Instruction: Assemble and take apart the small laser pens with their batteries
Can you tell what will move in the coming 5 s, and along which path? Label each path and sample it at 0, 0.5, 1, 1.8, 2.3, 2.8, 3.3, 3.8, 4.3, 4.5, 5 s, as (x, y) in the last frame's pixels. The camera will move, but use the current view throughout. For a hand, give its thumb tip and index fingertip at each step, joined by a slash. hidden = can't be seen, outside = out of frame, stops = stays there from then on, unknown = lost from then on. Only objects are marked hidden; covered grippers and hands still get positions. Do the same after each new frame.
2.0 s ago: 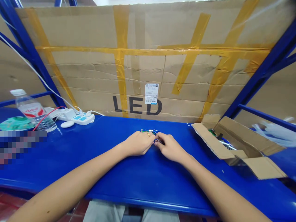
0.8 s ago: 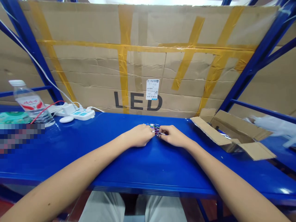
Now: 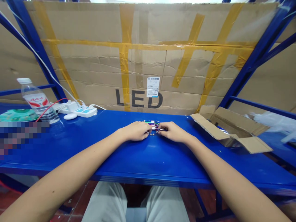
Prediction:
blue laser pen barrel: hidden hidden hidden hidden hidden hidden hidden (136, 137) (146, 140) (146, 140) (143, 142)
left hand: (148, 134)/(148, 135) (147, 134)/(148, 136) (148, 132)/(148, 133) (149, 135)/(152, 137) (145, 127)/(148, 127) (144, 133)/(145, 133) (143, 131)/(141, 132) (138, 132)/(141, 132) (145, 135)/(147, 135) (146, 134)/(147, 133) (145, 135)/(145, 136)

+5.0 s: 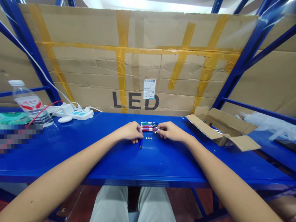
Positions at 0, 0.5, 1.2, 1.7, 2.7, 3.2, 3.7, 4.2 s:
blue carabiner clip: (159, 129) (154, 129) (153, 125) (154, 129) (161, 132) (159, 137) (159, 139) (159, 141)
left hand: (142, 137)/(142, 137) (152, 133)/(152, 129) (148, 126)/(150, 127) (150, 128)/(152, 128) (138, 130)/(140, 132) (139, 133)/(140, 135) (141, 134)/(142, 137) (142, 129)/(143, 132)
right hand: (157, 131)/(159, 134) (153, 129)/(156, 133) (153, 125)/(156, 124) (153, 128)/(154, 130) (161, 136)/(160, 136) (159, 140)/(159, 138) (160, 143)/(158, 141) (159, 140)/(158, 138)

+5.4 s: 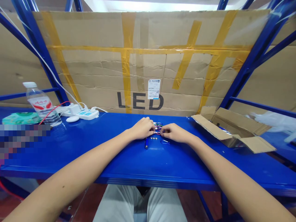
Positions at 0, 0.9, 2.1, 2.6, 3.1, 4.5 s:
red carabiner clip: (162, 133) (162, 127) (165, 128) (165, 129) (164, 128) (166, 126)
left hand: (154, 131)/(152, 133) (159, 128)/(157, 128) (155, 132)/(154, 133) (155, 134)/(154, 134) (153, 132)/(156, 136) (141, 128)/(139, 129)
right hand: (163, 134)/(162, 137) (160, 128)/(163, 134) (163, 131)/(163, 134) (162, 131)/(164, 135) (162, 130)/(161, 134) (162, 128)/(163, 132)

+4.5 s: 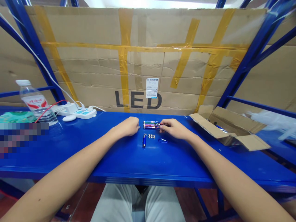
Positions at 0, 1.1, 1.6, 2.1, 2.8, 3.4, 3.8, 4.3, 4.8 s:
red carabiner clip: (164, 125) (164, 127) (164, 128) (163, 128) (159, 127) (158, 125) (158, 124) (158, 122) (155, 122)
left hand: (139, 127)/(137, 128) (141, 138)/(141, 133) (143, 140)/(143, 134) (143, 139)/(142, 134) (154, 128)/(154, 129) (155, 128)/(154, 128) (155, 126)/(153, 128) (155, 125)/(153, 127) (153, 122)/(152, 122)
right hand: (160, 127)/(161, 131) (160, 129)/(163, 133) (160, 129)/(163, 134) (160, 130)/(163, 134) (155, 129)/(156, 131) (156, 123)/(158, 128) (153, 125)/(152, 124) (155, 126)/(151, 122) (154, 125)/(148, 118)

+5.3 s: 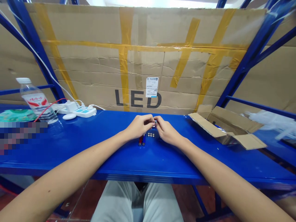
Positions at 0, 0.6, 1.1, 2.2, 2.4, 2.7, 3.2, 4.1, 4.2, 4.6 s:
red carabiner clip: (156, 121) (164, 128) (163, 133) (162, 136) stops
left hand: (154, 124)/(154, 125) (142, 123)/(144, 123) (139, 129)/(140, 131) (144, 131)/(145, 133) (145, 131)/(145, 134) (144, 131)/(144, 134) (144, 127)/(144, 129) (150, 128)/(148, 130) (151, 127)/(149, 129) (150, 127)/(150, 127)
right hand: (155, 123)/(151, 122) (164, 129)/(162, 129) (164, 132)/(161, 132) (163, 134)/(159, 134) (163, 134)/(159, 134) (163, 134)/(159, 134) (163, 134)/(159, 135) (162, 129)/(158, 130) stops

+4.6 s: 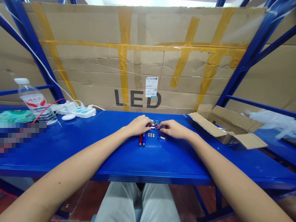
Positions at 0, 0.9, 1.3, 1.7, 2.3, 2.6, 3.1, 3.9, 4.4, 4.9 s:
purple laser pen barrel: (153, 125) (155, 124) (154, 124) (152, 125) (152, 127) (148, 124) (150, 128) (150, 129) (139, 120) (128, 133)
left hand: (150, 128)/(150, 127) (156, 124)/(157, 123) (154, 124)/(156, 125) (149, 126)/(149, 128) (149, 129)/(151, 131) (148, 126)/(151, 125) (148, 129)/(152, 131) (148, 131)/(153, 133) (140, 122)/(141, 120) (136, 129)/(135, 130)

